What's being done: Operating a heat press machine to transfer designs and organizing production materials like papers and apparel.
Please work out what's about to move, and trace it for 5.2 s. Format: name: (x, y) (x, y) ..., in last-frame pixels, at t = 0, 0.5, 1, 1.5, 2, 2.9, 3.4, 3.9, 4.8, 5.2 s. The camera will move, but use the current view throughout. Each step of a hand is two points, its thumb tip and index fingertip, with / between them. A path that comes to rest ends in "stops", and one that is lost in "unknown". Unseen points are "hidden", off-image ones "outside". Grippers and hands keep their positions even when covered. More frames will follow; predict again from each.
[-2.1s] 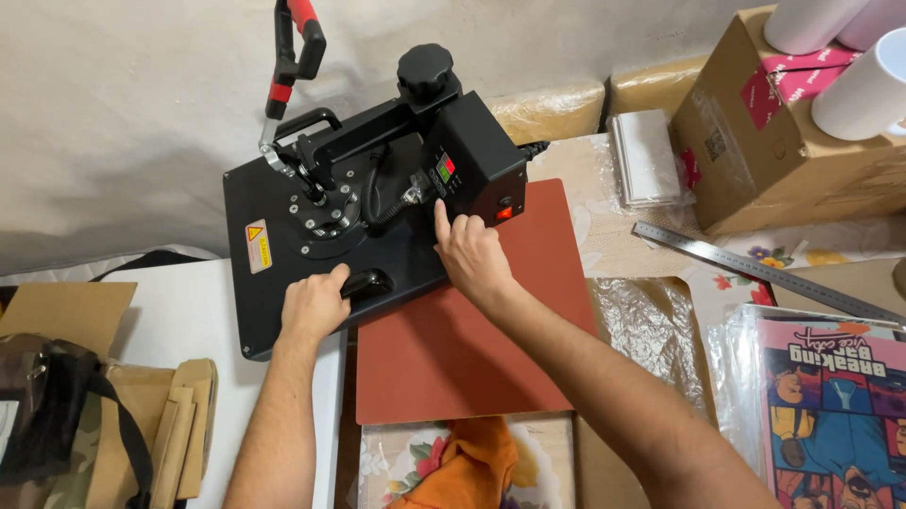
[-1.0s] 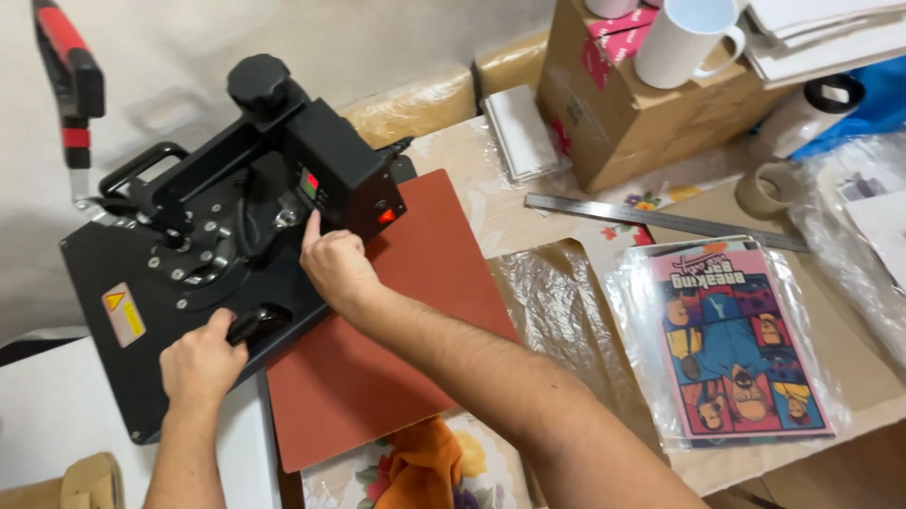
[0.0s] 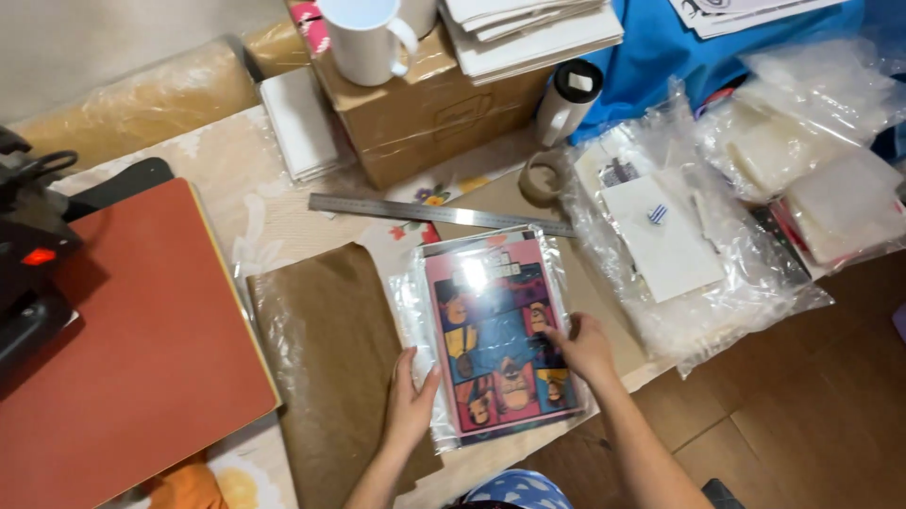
stack of plastic-wrapped colorful cartoon prints: (495, 336) (502, 334) (475, 346) (474, 351) (469, 359) outside outside outside outside outside
left hand: (434, 369)/(414, 349) (445, 345)/(410, 335) (430, 342)/(404, 345) (411, 336)/(405, 342) (401, 344)/(404, 343) outside outside outside outside outside
right hand: (546, 327)/(571, 319) (558, 321)/(578, 310) (522, 333)/(538, 338) (513, 347)/(504, 339) (500, 367)/(490, 343) (328, 464)/(324, 453) outside outside outside outside

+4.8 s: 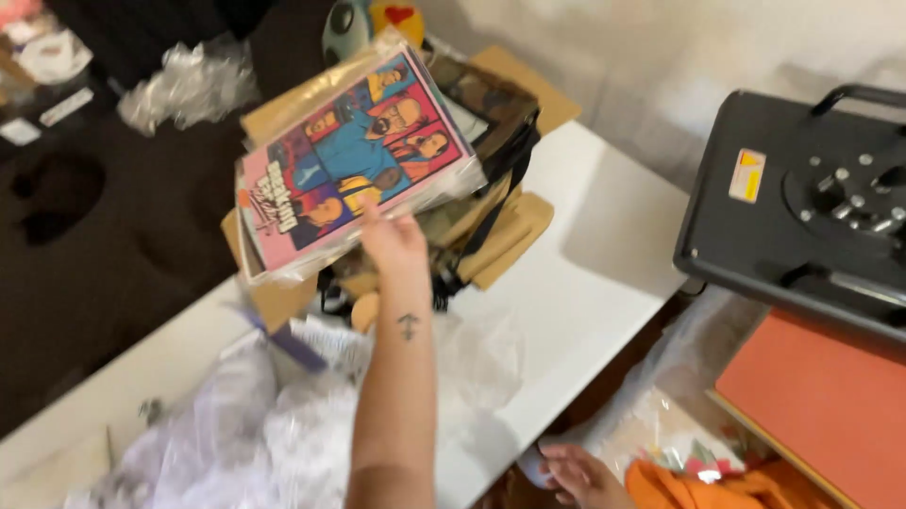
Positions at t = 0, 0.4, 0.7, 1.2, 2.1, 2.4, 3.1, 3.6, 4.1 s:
stack of plastic-wrapped colorful cartoon prints: (354, 156) (384, 153) hidden hidden hidden (887, 232) hidden hidden hidden
left hand: (360, 198)/(370, 190) (426, 152)/(423, 149) unknown
right hand: (557, 461)/(546, 453) outside/(624, 507) outside outside outside outside outside outside outside

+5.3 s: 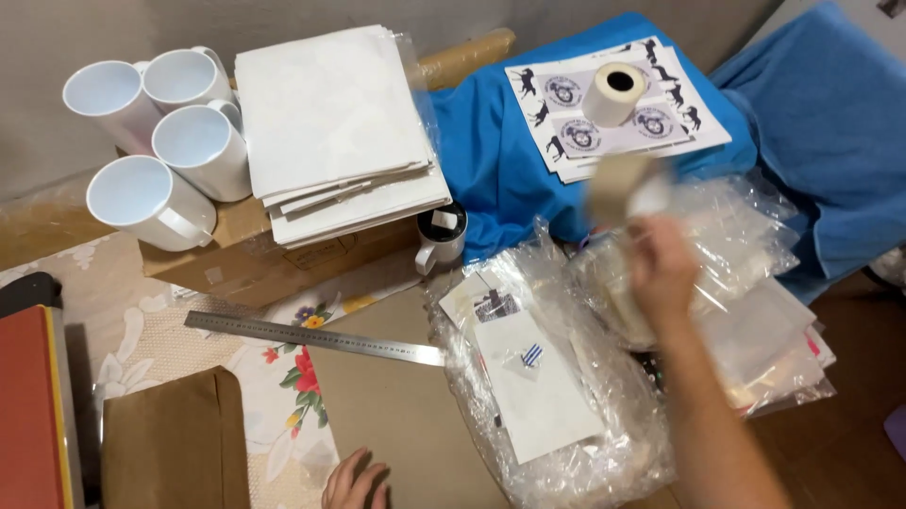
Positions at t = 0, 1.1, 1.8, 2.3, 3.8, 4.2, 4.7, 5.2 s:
roll of clear packing tape: (626, 191) (683, 123) stops
stack of white paper sheets: (337, 130) (337, 130) (342, 131) (370, 183) (309, 502) outside outside outside
left hand: (382, 484)/(385, 468) (307, 258)/(308, 261) (310, 229)/(310, 239) (270, 214)/(309, 216) outside outside outside outside
right hand: (625, 244)/(622, 222) (439, 155)/(456, 158) (427, 184)/(438, 174) (463, 246)/(461, 226) (367, 488)/(380, 455) (365, 482)/(393, 431) (340, 500)/(382, 454) (331, 508)/(365, 465)

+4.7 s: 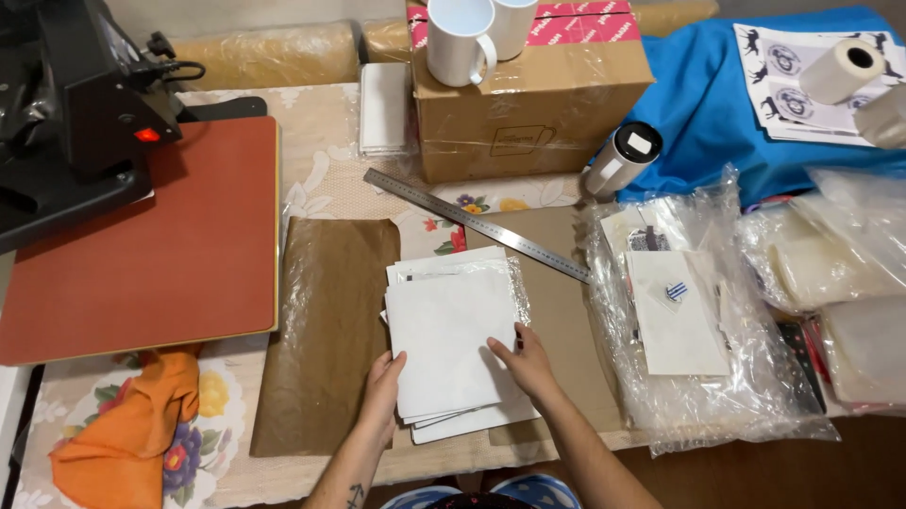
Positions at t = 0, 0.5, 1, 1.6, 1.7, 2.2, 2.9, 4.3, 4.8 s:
stack of white paper sheets: (454, 344) (441, 344) (440, 343) (427, 342) (424, 342) (422, 352) (453, 340) (460, 333) (465, 331)
left hand: (403, 353)/(396, 349) (389, 346)/(395, 350) (398, 345)/(391, 343) (376, 345)/(382, 345) (372, 347)/(377, 346) (375, 355)/(357, 359) (408, 344)/(387, 346) (411, 364)/(388, 353) (433, 383)/(400, 372)
right hand: (491, 339)/(518, 324) (479, 344)/(501, 328) (479, 331)/(490, 333) (443, 344)/(458, 326) (439, 345)/(454, 322) (447, 343)/(460, 334) (498, 319)/(511, 321) unknown

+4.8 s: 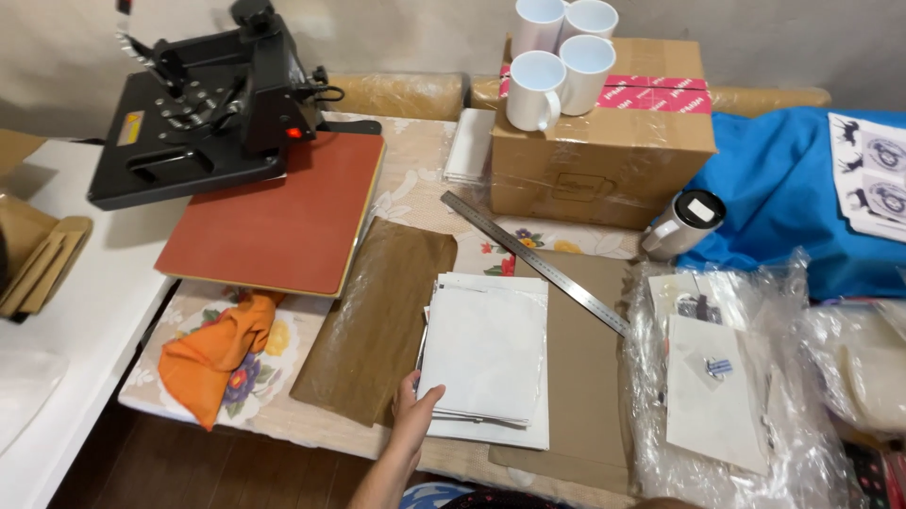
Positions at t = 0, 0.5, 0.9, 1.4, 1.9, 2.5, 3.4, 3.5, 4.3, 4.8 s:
bundle of brown cardboard strips: (40, 273) (40, 273) (40, 273) (40, 273) (40, 273) (40, 273) (40, 273) (40, 273) (40, 273) (30, 245)
left hand: (440, 388)/(417, 372) (385, 378)/(382, 367) (207, 265)/(213, 261) (190, 165)/(182, 146) (190, 159)/(183, 151) (193, 149)/(182, 143) (166, 315)/(153, 294) (131, 318)/(110, 298) (54, 281)/(25, 264) (15, 270)/(28, 253)

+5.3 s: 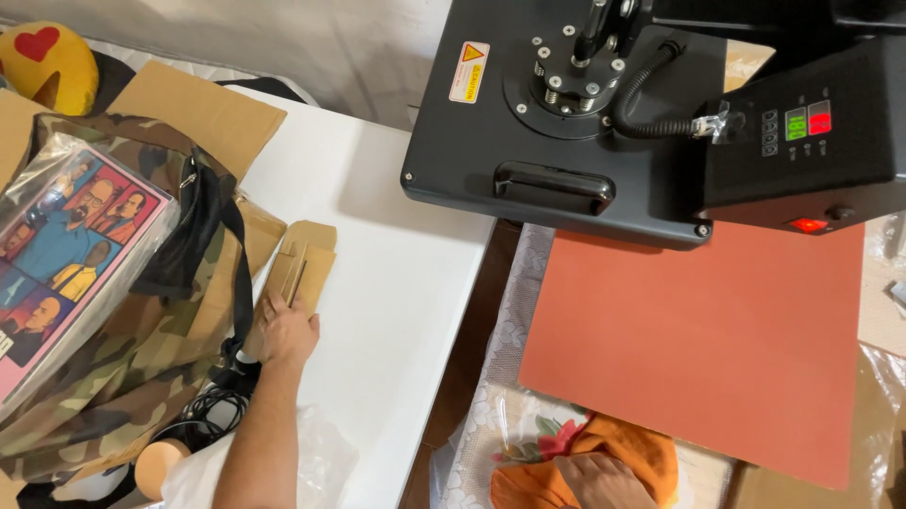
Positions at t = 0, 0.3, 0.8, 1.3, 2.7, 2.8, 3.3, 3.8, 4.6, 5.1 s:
bundle of brown cardboard strips: (287, 287) (288, 283) (261, 268) outside outside outside outside stops
left hand: (316, 315)/(297, 294) (301, 318)/(288, 297) (265, 324)/(268, 292) outside/(678, 457) outside/(836, 485) outside/(841, 485) outside outside outside outside
right hand: (574, 493)/(559, 455) (562, 505)/(562, 455) outside/(577, 483) outside outside outside outside outside outside outside

